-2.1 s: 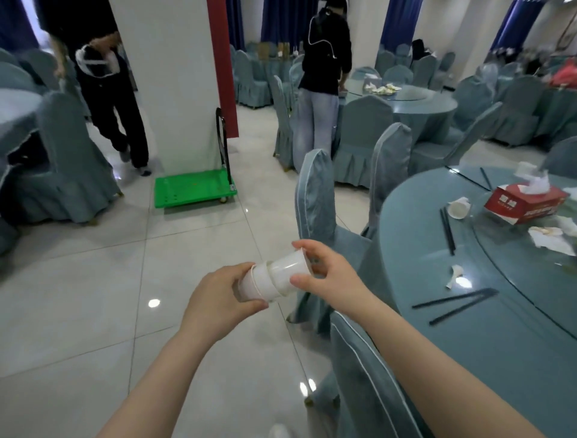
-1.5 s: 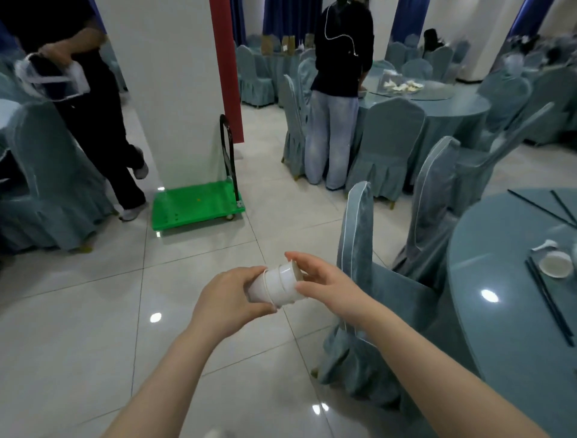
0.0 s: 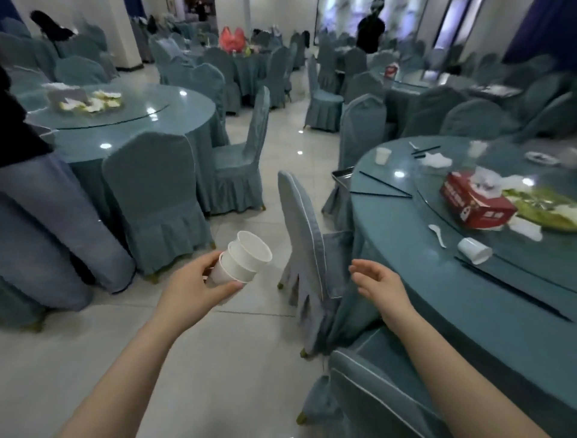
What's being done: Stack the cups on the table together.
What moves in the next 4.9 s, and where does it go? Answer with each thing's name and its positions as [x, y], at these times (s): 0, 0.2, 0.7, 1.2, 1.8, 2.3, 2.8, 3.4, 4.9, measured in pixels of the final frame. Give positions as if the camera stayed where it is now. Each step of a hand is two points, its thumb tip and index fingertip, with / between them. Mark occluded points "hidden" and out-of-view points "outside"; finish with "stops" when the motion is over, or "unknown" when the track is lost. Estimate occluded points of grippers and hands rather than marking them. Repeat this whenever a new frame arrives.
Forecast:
stack of white cups: [239, 260] [277, 218] [365, 172] [379, 177] [341, 150] [288, 126] [298, 108] [338, 106] [367, 84]
small white cup: [252, 248] [289, 210] [374, 169] [387, 176] [349, 148] [294, 126] hidden hidden hidden
small white cup: [474, 250] [474, 250] [474, 250] [462, 246] [380, 168] [305, 126] [306, 109] [345, 108] hidden
small white cup: [382, 155] [382, 155] [382, 155] [382, 155] [382, 155] [382, 155] [382, 155] [382, 155] [371, 82]
left hand: [242, 285]/[234, 254] [276, 238]/[272, 211] [360, 186]/[364, 167] [374, 186]/[377, 176] [335, 159]/[340, 146] [284, 134]/[290, 123] [293, 115]/[299, 108] [330, 109]/[338, 104] [360, 89]/[369, 82]
right hand: [354, 274]/[352, 262] [381, 264]/[383, 254] [446, 242]/[455, 236] [461, 255]/[472, 241] [374, 171]/[386, 160] [304, 122]/[312, 116] [302, 107]/[310, 100] [347, 105]/[351, 102] [369, 83]/[378, 80]

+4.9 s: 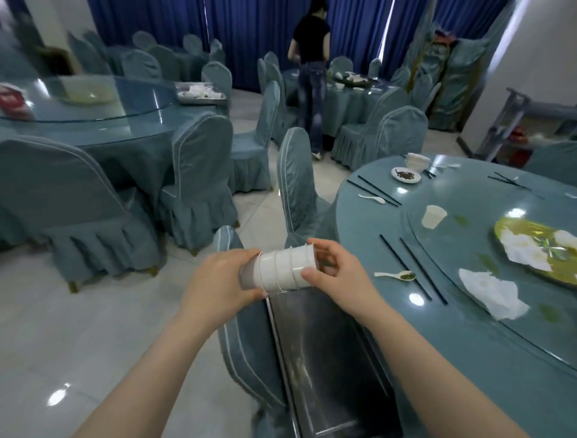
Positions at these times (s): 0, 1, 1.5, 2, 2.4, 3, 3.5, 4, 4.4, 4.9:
stack of white cups: [278, 269] [161, 167] [226, 127] [297, 131] [335, 125] [389, 148] [405, 170] [413, 174] [403, 167] [400, 168]
small white cup: [304, 265] [171, 158] [234, 121] [305, 128] [344, 121] [399, 145] [414, 170] hidden hidden hidden
small white cup: [433, 217] [433, 217] [433, 217] [433, 217] [433, 217] [431, 214] [432, 171] [425, 169] [409, 161] [405, 156]
left hand: [266, 298]/[263, 256] [149, 178]/[148, 160] [213, 134]/[218, 122] [281, 134]/[291, 124] [321, 128]/[329, 119] [375, 148]/[384, 142] [394, 167]/[404, 161] [398, 174]/[408, 169] [385, 177]/[393, 175] [366, 176]/[372, 173]
right hand: [300, 272]/[305, 241] [189, 162]/[193, 152] [255, 146]/[260, 139] [311, 159]/[319, 156] [352, 158]/[361, 155] [415, 203]/[441, 205] [429, 165]/[444, 163] [410, 166]/[430, 161] [400, 162]/[416, 153] [396, 166]/[421, 157]

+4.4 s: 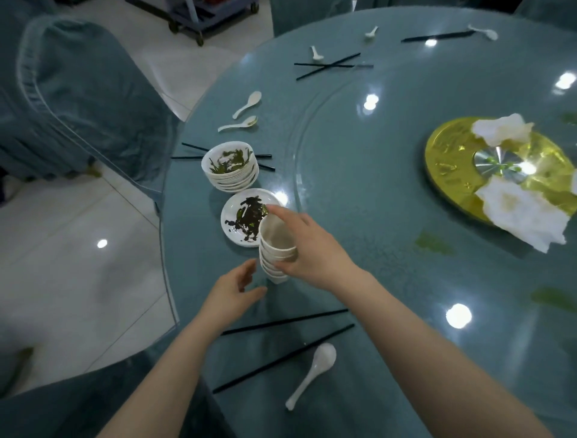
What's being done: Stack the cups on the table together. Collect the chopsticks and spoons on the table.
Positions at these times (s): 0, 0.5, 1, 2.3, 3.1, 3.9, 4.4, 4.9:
small white cup: [278, 235] [268, 243] stops
black chopsticks: [284, 340] [284, 340] [293, 331] [364, 387] [374, 341] outside outside [158, 404]
left hand: [263, 291]/[257, 259] [235, 342]/[227, 306] [263, 349]/[261, 340] [334, 408]/[325, 418] [358, 363]/[373, 373] outside outside [171, 414]/outside
right hand: [270, 260]/[269, 206] [281, 284]/[307, 220] [361, 348]/[380, 310] outside outside/[501, 427] outside outside [314, 400]/[322, 405]

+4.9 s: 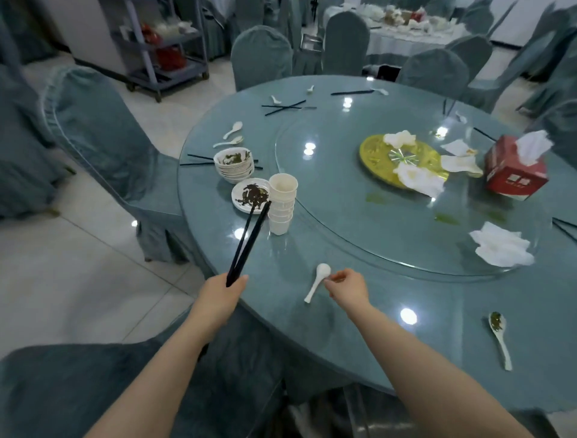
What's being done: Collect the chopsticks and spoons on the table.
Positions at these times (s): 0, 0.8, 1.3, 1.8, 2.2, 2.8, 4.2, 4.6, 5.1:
black chopsticks: [237, 266] [313, 261] [354, 268] [354, 287] [417, 355] outside outside outside outside
white ceramic spoon: [318, 281] [432, 295] [489, 324] [492, 347] outside hidden outside outside outside
white spoon with food residue: [499, 337] [499, 337] [490, 327] [491, 345] outside hidden outside outside outside
left hand: [245, 274]/[236, 290] [324, 257]/[326, 275] [365, 266]/[365, 283] [367, 286]/[366, 306] [439, 357]/[440, 389] unknown
right hand: [323, 281]/[330, 281] [439, 303]/[434, 299] [491, 323]/[495, 327] [493, 350]/[491, 344] outside unknown

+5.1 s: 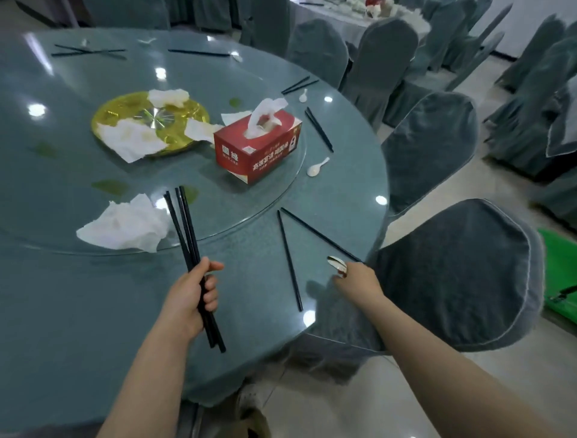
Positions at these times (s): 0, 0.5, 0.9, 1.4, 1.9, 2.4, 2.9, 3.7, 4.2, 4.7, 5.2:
black chopsticks: [197, 269] [190, 254] [197, 242] [200, 243] [202, 244] [214, 236] [228, 225] [243, 197] [256, 173] [245, 189] [244, 200]
black chopsticks: [305, 248] [305, 248] [298, 247] [286, 260] [293, 262] [271, 253] [255, 222] [260, 203] hidden hidden hidden
white ceramic spoon: [337, 266] [315, 235] [313, 243] [294, 266] [299, 266] [281, 239] [272, 213] [292, 199] [320, 174] [305, 189] [344, 191]
white spoon with food residue: [338, 263] [317, 231] [314, 239] [295, 262] [299, 262] [283, 236] [274, 210] [293, 196] [320, 171] [305, 187] [346, 190]
white ceramic spoon: [317, 167] [317, 167] [317, 167] [317, 167] [317, 167] [317, 167] [317, 167] [317, 167] [317, 167] [312, 188] [349, 198]
left hand: [209, 258]/[221, 267] [201, 245]/[211, 253] [208, 234]/[218, 242] [210, 236]/[219, 243] [212, 234]/[223, 245] [227, 225]/[232, 241] [235, 208]/[255, 211] [250, 189]/[264, 190] [258, 169]/[269, 167] [248, 186]/[260, 184] [247, 192]/[261, 192]
right hand: [336, 276]/[343, 282] [304, 239]/[325, 230] [303, 241]/[319, 240] [289, 271]/[299, 267] [302, 273]/[308, 276] [279, 257]/[283, 263] [264, 229]/[272, 235] [287, 211]/[293, 216] [320, 178]/[319, 180] [319, 183]/[315, 184] [340, 194]/[345, 202]

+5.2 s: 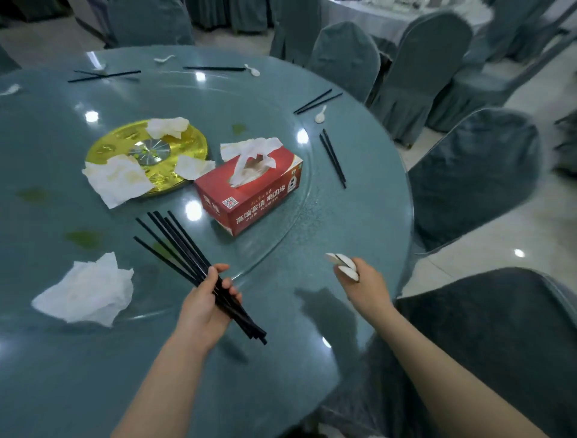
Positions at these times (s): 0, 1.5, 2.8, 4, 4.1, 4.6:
black chopsticks: [207, 280] [490, 299] outside [491, 165] [480, 173] [419, 195]
white ceramic spoon: [343, 262] outside outside [497, 146] [481, 153] [403, 150]
white spoon with food residue: [345, 260] outside outside [496, 144] [481, 151] [402, 148]
white ceramic spoon: [349, 272] outside outside [497, 149] [481, 155] [404, 153]
left hand: [214, 267]/[229, 270] [510, 277]/[512, 297] outside [495, 155]/[490, 152] [482, 161]/[479, 158] [416, 181]/[418, 177]
right hand: [337, 267]/[344, 275] outside outside [499, 148]/[495, 159] [486, 154]/[478, 164] [404, 156]/[409, 158]

